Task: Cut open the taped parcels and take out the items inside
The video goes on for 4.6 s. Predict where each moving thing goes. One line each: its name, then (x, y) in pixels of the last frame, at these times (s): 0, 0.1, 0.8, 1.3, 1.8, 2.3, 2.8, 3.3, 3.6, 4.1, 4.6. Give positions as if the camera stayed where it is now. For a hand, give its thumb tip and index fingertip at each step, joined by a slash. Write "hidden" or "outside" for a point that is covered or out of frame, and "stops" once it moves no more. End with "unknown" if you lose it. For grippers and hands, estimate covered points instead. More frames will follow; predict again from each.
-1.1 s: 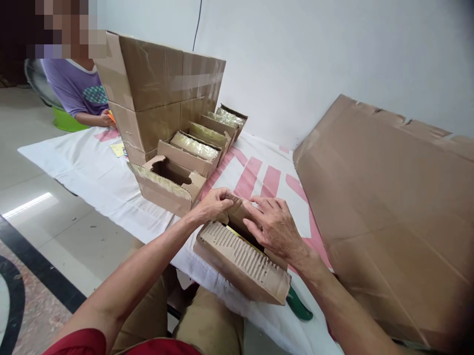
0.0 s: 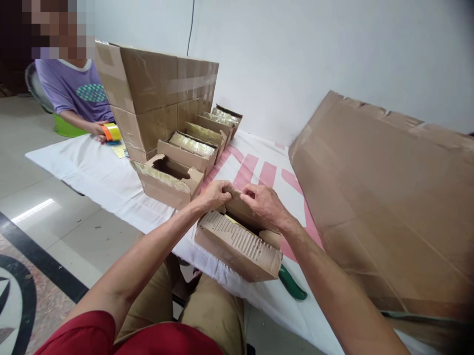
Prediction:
cardboard box with torn corrugated flap: (239, 240) (239, 240) (237, 239) (242, 244) (244, 238) (254, 244) (245, 236) (249, 232) stops
yellow snack box: hidden hidden (241, 239) (239, 235) (242, 224) (256, 216) (257, 188) (262, 224) (273, 209) (267, 161) (153, 204)
left hand: (228, 198)/(232, 197) (227, 198)/(232, 196) (222, 197)/(230, 184) (215, 238)/(216, 223) (227, 250)/(210, 208) (228, 228)/(219, 205) (213, 213)/(209, 203) (222, 219)/(213, 176) (218, 202)/(211, 174) (154, 178)/(148, 131) (139, 210)/(140, 200)
right hand: (242, 194)/(240, 199) (247, 192)/(241, 195) (233, 290)/(236, 287) (250, 240)/(244, 229) (259, 229)/(255, 214) (275, 223)/(274, 209) (277, 198)/(279, 184) (293, 215)/(285, 187) (319, 228)/(329, 185) (289, 217)/(344, 161) (171, 216)/(180, 200)

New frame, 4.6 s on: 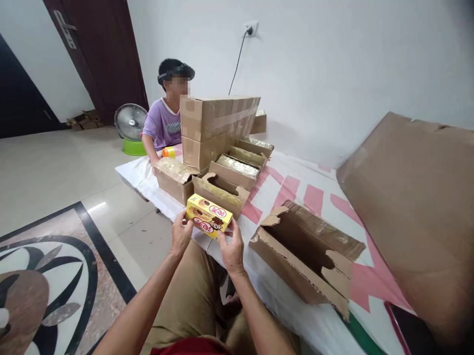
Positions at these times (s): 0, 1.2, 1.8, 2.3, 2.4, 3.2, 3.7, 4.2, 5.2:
cardboard box with torn corrugated flap: (305, 256) (305, 256) (305, 256) (305, 256) (305, 256) (305, 256) (308, 255) (242, 197) (226, 188)
yellow snack box: (209, 216) (217, 209) (229, 194) (237, 184) (237, 184) (245, 188) (245, 188) hidden hidden
open cardboard box with taped flap: (223, 191) (227, 188) (237, 178) (244, 171) (243, 171) stops
cardboard box with shiny taped top: (238, 169) (238, 169) (250, 161) (254, 156) stops
left hand: (192, 220)/(192, 211) (219, 225)/(204, 208) (231, 209)/(217, 192) (238, 197)/(227, 183) (238, 197)/(226, 182) (263, 253)/(259, 221) (272, 233)/(258, 212) (218, 191)/(208, 183) (171, 187)/(163, 176)
right hand: (221, 230)/(228, 216) (231, 244)/(231, 233) (231, 245)/(231, 235) (230, 248)/(229, 237) (231, 247)/(230, 237) (322, 351)/(308, 343) (342, 299)/(363, 271) (261, 224)/(275, 199) (234, 223)/(231, 221)

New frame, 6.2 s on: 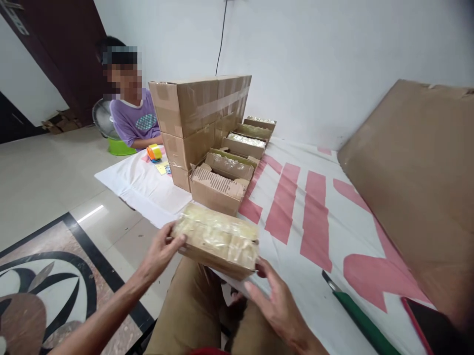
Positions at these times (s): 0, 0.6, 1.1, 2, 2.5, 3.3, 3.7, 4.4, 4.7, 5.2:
cardboard parcel with yellowish tape: (218, 240) (267, 260) (273, 263) (277, 264) (272, 264) (278, 268) (274, 266) (279, 259) (281, 262) (277, 271)
green utility knife: (359, 318) (359, 318) (344, 306) (278, 236) (263, 233) (264, 238) (265, 238) (340, 276) (400, 288) (366, 342)
left hand: (186, 233)/(183, 223) (232, 246)/(223, 226) (237, 247)/(230, 227) (234, 229)/(237, 235) (234, 232)/(239, 234) (233, 232)/(237, 236) (233, 233)/(237, 235) (232, 232)/(234, 235) (236, 232)/(236, 235) (231, 262)/(225, 263)
right hand: (247, 277)/(245, 252) (319, 284)/(310, 279) (350, 316)/(342, 300) (288, 243)/(280, 241) (272, 242)/(270, 241) (290, 248)/(281, 254) (291, 248)/(283, 253) (356, 279)/(359, 291) (402, 304)/(375, 289) (360, 308)/(342, 293)

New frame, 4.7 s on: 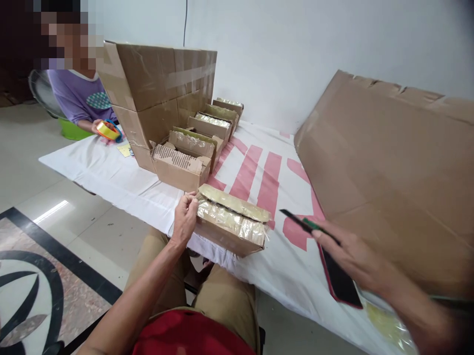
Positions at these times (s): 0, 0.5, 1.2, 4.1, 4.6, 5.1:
cardboard parcel with yellowish tape: (233, 220) (227, 225) (225, 224) (243, 217) (250, 191) (248, 180)
green utility knife: (310, 226) (282, 260) stops
red and clear rice cracker bag: hidden (235, 224) (231, 218) hidden hidden (319, 260)
left hand: (196, 199)/(197, 202) (187, 222)/(184, 225) (191, 227)/(190, 230) (214, 219)/(217, 211) (225, 193)/(228, 188) (273, 350)/(269, 252)
right hand: (308, 235)/(296, 230) (281, 241)/(273, 235) (246, 222)/(243, 225) unknown

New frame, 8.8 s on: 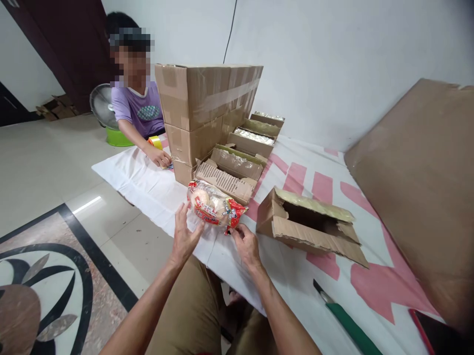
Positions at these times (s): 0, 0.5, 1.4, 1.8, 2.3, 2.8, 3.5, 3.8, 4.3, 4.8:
cardboard box with torn corrugated flap: (225, 181) (225, 181) (230, 175) (234, 168) stops
cardboard parcel with yellowish tape: (310, 225) (310, 225) (310, 225) (310, 225) (310, 225) (310, 225) (318, 239) (277, 289) (270, 292) (272, 272)
red and clear rice cracker bag: (216, 207) (215, 207) (221, 197) (226, 188) stops
open cardboard box with taped flap: (238, 163) (238, 163) (238, 163) (247, 154) stops
left hand: (202, 222)/(189, 202) (218, 226)/(194, 202) (225, 211)/(205, 190) (231, 202)/(211, 183) (224, 201)/(211, 182) (235, 227)/(231, 204) (282, 239)/(267, 233) (230, 278)/(216, 268) (225, 286)/(218, 269) (233, 249)/(218, 228)
right hand: (231, 229)/(230, 230) (234, 239)/(233, 230) (240, 239)/(239, 228) (239, 239)/(238, 228) (240, 238)/(239, 228) (261, 282)/(253, 276) (344, 268)/(345, 248) (351, 349)/(345, 308) (316, 284)/(303, 268) (332, 306)/(322, 275)

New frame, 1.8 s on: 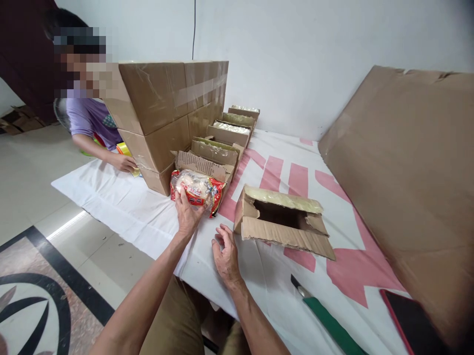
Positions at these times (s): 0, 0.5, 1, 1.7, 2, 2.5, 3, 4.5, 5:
cardboard parcel with yellowish tape: (283, 220) (283, 220) (283, 220) (278, 232) (235, 294) (228, 297) (234, 275) (179, 210) (177, 212)
left hand: (206, 203)/(183, 185) (198, 203)/(183, 185) (208, 229)/(201, 206) (246, 238)/(236, 233) (187, 292)/(179, 280) (182, 303)/(179, 282) (196, 257)/(183, 235) (168, 219)/(152, 209) (147, 239)/(135, 224)
right hand: (215, 241)/(214, 229) (216, 240)/(214, 229) (229, 288)/(221, 282) (311, 259)/(311, 238) (315, 348)/(305, 306) (280, 283)/(268, 267) (297, 303)/(288, 271) unknown

